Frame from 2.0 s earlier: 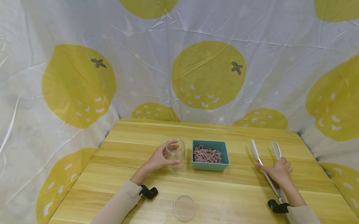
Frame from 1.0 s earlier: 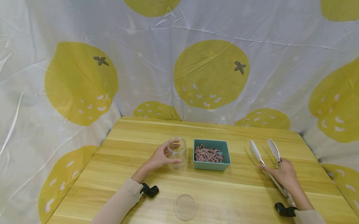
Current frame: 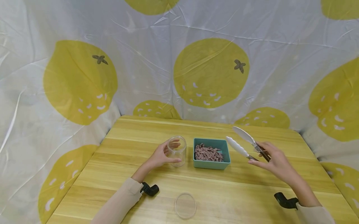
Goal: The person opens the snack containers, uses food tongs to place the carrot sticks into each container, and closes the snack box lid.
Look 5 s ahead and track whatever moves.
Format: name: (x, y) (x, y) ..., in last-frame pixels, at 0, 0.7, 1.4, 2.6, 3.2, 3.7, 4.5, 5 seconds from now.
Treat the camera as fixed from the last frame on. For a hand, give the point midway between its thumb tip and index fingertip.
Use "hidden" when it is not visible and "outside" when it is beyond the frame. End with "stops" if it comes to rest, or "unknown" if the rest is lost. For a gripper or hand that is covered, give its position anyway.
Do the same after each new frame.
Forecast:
metal tongs with white tips: (259, 153) (251, 151) (243, 152) (232, 152) (229, 151) (228, 153) (230, 154) (232, 153)
right hand: (249, 153) (241, 149) (235, 152) (223, 153) (220, 153) (220, 155) (221, 158) (223, 157)

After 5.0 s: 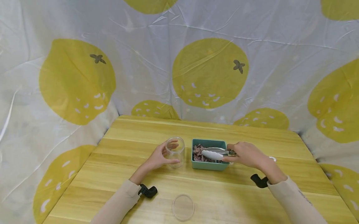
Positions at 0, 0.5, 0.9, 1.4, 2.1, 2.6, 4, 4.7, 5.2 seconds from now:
metal tongs with white tips: (231, 154) (234, 153) (234, 153) (232, 153) (232, 152) (235, 148) (207, 136) (190, 132) (187, 133)
bunch of pinkish-brown sticks: hidden hidden hidden hidden (203, 149) (203, 145) (176, 143) (171, 148) hidden
right hand: (222, 158) (224, 156) (224, 156) (223, 157) (223, 155) (225, 151) (200, 142) (186, 141) (183, 141)

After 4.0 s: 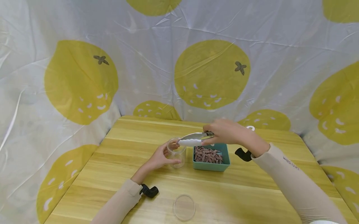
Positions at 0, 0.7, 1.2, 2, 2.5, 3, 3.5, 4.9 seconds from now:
metal tongs with white tips: (208, 136) (192, 133) (188, 134) (208, 126) (225, 136) (231, 145) (231, 146) (235, 137)
right hand: (201, 142) (188, 141) (184, 141) (201, 133) (217, 141) (224, 150) (224, 151) (226, 143)

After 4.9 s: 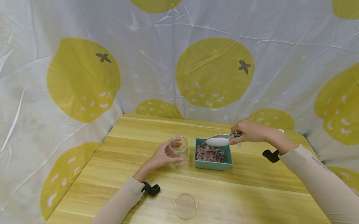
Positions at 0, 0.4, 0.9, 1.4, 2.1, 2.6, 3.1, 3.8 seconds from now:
metal tongs with white tips: (237, 137) (230, 128) (211, 126) (202, 132) (201, 133) (216, 130) (230, 141) (222, 147)
bunch of pinkish-brown sticks: (208, 145) (201, 135) (183, 136) (176, 144) hidden hidden hidden hidden
right hand: (228, 143) (221, 133) (204, 132) (194, 139) (193, 138) (207, 136) (221, 146) (216, 151)

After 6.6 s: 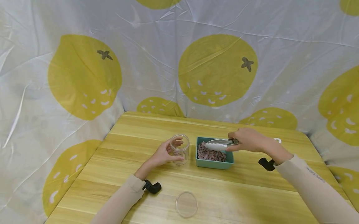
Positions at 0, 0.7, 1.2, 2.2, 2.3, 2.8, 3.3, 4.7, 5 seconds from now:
metal tongs with white tips: (234, 144) (235, 145) (236, 136) (214, 130) (211, 131) (203, 134) (200, 133) (234, 141) (234, 144)
bunch of pinkish-brown sticks: (204, 144) (204, 146) (202, 136) (180, 135) (179, 136) (176, 141) (175, 144) hidden hidden
right hand: (226, 148) (227, 150) (227, 141) (206, 137) (204, 138) (197, 140) (194, 140) (226, 146) (226, 150)

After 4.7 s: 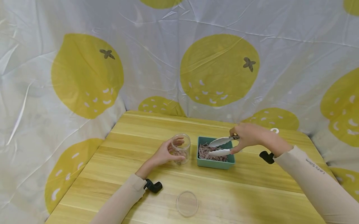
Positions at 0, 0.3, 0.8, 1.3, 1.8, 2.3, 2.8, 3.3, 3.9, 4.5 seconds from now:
metal tongs with white tips: (235, 141) (235, 144) (233, 148) (234, 150) (235, 149) (238, 144) (239, 142) (237, 131) (216, 128) (207, 129)
bunch of pinkish-brown sticks: hidden hidden hidden hidden hidden (209, 150) (208, 147) (202, 136) (182, 135) (179, 139)
right hand: (227, 146) (228, 150) (226, 154) (226, 155) (227, 154) (230, 151) (231, 148) (228, 138) (209, 134) (201, 136)

